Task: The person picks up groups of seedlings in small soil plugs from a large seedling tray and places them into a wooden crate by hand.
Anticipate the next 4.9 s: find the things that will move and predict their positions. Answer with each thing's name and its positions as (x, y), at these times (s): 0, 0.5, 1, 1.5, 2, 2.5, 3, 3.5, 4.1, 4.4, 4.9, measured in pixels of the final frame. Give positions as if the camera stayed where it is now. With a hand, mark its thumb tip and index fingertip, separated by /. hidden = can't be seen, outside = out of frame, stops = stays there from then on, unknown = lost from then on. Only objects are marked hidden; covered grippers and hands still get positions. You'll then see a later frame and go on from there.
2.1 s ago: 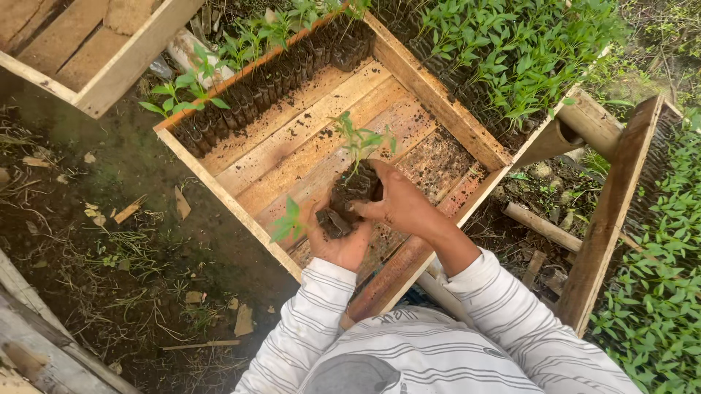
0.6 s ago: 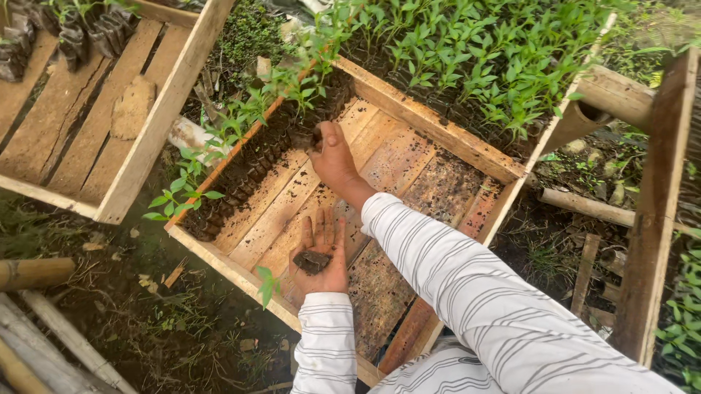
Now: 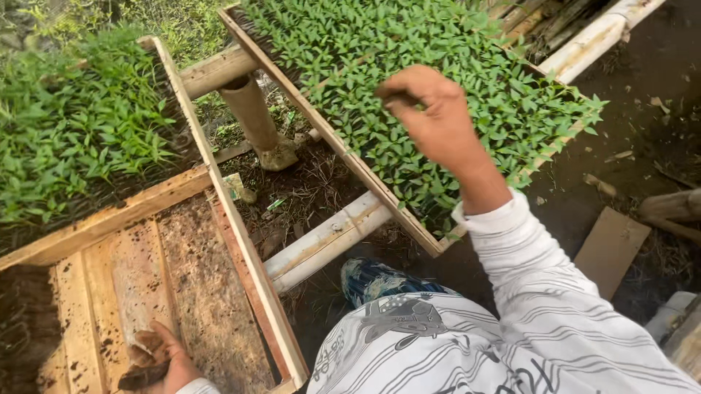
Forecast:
single seedling in a soil plug: (143, 374) (214, 329) (299, 276) (417, 194) (476, 155) (453, 163) (458, 158) (436, 179) (420, 195) (426, 205) hidden
bunch of seedlings in soil plugs: hidden hidden hidden (526, 72) (517, 129) (482, 133) (486, 131) (446, 162) (428, 179) (431, 186) (435, 213)
bunch of seedlings in soil plugs: hidden hidden hidden hidden hidden hidden hidden hidden (465, 64) (461, 74) (513, 53)
right hand: (393, 98)/(378, 97) (558, 66)/(534, 59) (501, 90)/(490, 91) (534, 79)/(515, 68) (553, 103)/(512, 102) (511, 117)/(501, 101) (512, 110)/(500, 100) (503, 79)/(486, 65) (486, 82)/(462, 63) (480, 87)/(457, 72) (522, 71)/(505, 44)

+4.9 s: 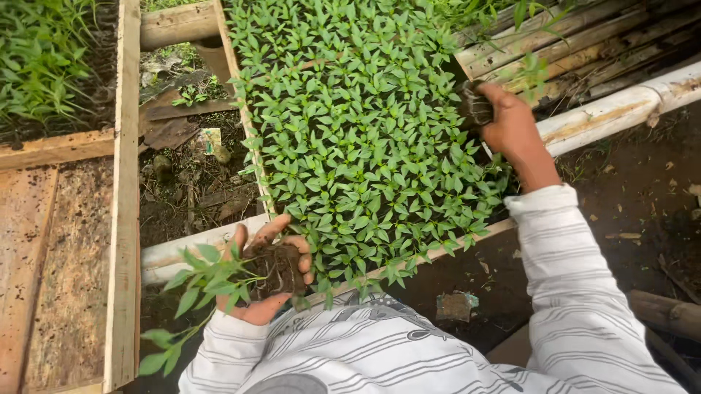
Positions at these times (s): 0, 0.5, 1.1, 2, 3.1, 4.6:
bunch of seedlings in soil plugs: (272, 270) (207, 316) outside outside outside outside
bunch of seedlings in soil plugs: (474, 105) (143, 299) outside outside outside outside
left hand: (241, 229)/(287, 218) (176, 267)/(240, 273) outside outside outside outside
right hand: (478, 129)/(468, 92) (222, 258)/(153, 263) outside outside outside outside

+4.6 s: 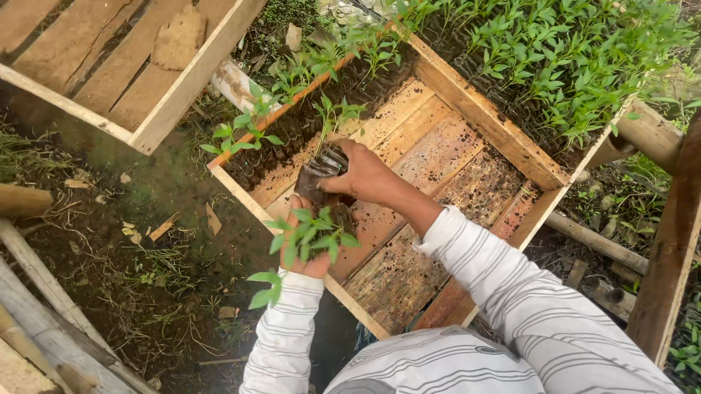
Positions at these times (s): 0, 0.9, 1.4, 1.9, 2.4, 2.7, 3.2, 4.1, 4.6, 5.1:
bunch of seedlings in soil plugs: (326, 219) (327, 221) (313, 205) (299, 215) (304, 211) (306, 197) (306, 197) (308, 157) (310, 151) (310, 149)
bunch of seedlings in soil plugs: (322, 175) (341, 124) (347, 113) stops
small single soil plug: hidden hidden (321, 155) (318, 152) (337, 136) (331, 132) (326, 130) hidden hidden hidden
left hand: (280, 208)/(306, 186) (289, 186)/(337, 178) (279, 184)/(300, 179) (276, 196)/(298, 169) (281, 195)/(295, 171) (279, 194)/(296, 178) (284, 191)/(297, 184) (276, 178)/(278, 167) (278, 168)/(284, 159) (279, 172)/(284, 163)
right hand: (319, 185)/(337, 147) (361, 132)/(359, 112) (374, 122)/(381, 97) (328, 172)/(322, 150) (337, 141)/(337, 136) (346, 134)/(347, 129) (312, 175)/(312, 165) (304, 173)/(333, 129) (330, 150)/(327, 134) (324, 163)/(314, 171)

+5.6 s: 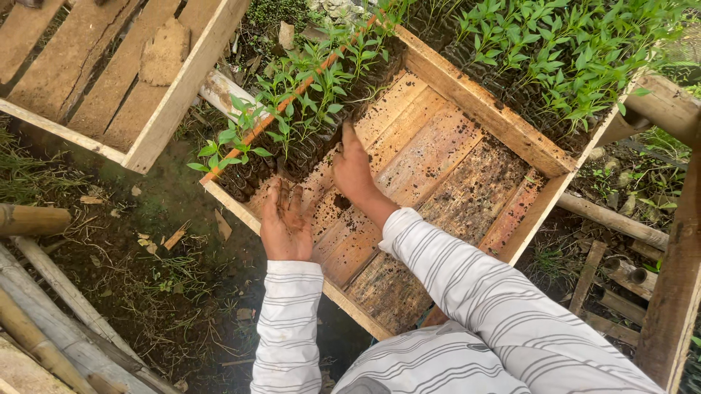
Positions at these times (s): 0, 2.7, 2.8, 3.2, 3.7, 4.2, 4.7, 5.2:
right hand: (342, 156)/(344, 124) outside outside outside outside outside outside outside

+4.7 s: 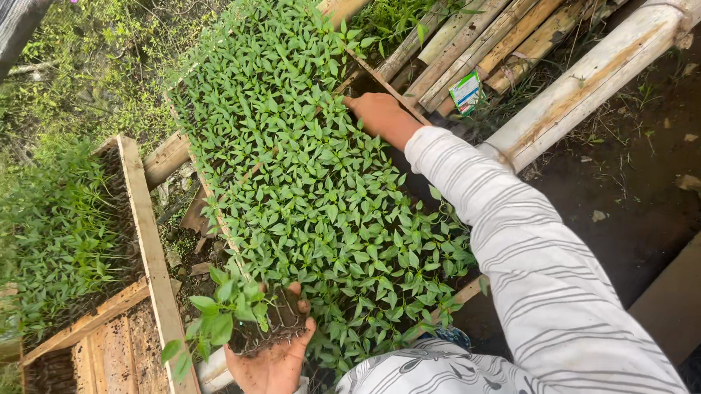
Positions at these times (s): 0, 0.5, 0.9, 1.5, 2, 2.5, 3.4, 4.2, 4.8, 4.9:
bunch of seedlings in soil plugs: (268, 322) (254, 318) (226, 345) outside outside outside outside outside outside outside
bunch of seedlings in soil plugs: hidden (353, 98) (250, 235) outside outside outside outside outside outside outside
left hand: (227, 329)/(263, 290) (206, 336)/(237, 290) (178, 381)/(217, 318) outside outside outside outside outside outside outside
right hand: (381, 110)/(341, 98) (371, 114)/(344, 99) (282, 209)/(255, 214) outside outside outside outside outside outside outside

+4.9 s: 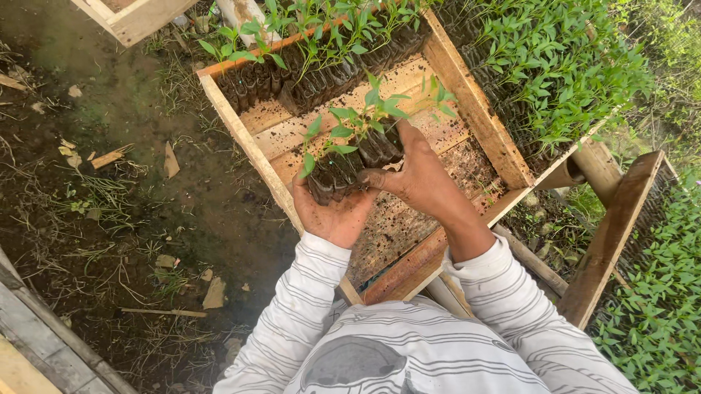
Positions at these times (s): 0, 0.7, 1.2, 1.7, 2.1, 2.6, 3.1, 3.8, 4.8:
bunch of seedlings in soil plugs: (334, 175) (286, 197) (214, 270) (206, 269) (221, 260) (228, 242) (251, 213) (342, 151) (432, 55)
bunch of seedlings in soil plugs: (379, 144) (326, 155) (272, 117) (263, 107) stops
left hand: (301, 166)/(329, 151) (249, 176)/(277, 165) (176, 271)/(207, 219) (171, 269)/(193, 252) (190, 257)/(212, 210) (194, 238)/(227, 216) (215, 208)/(241, 200) (308, 153)/(320, 133) (319, 149)/(337, 133)
right hand: (344, 174)/(382, 117) (308, 169)/(319, 112) (256, 133)/(297, 82) (288, 122)/(304, 90) (281, 140)/(271, 153) (288, 132)/(285, 135) (301, 132)/(291, 124) (334, 160)/(354, 125) (423, 71)/(436, 47)

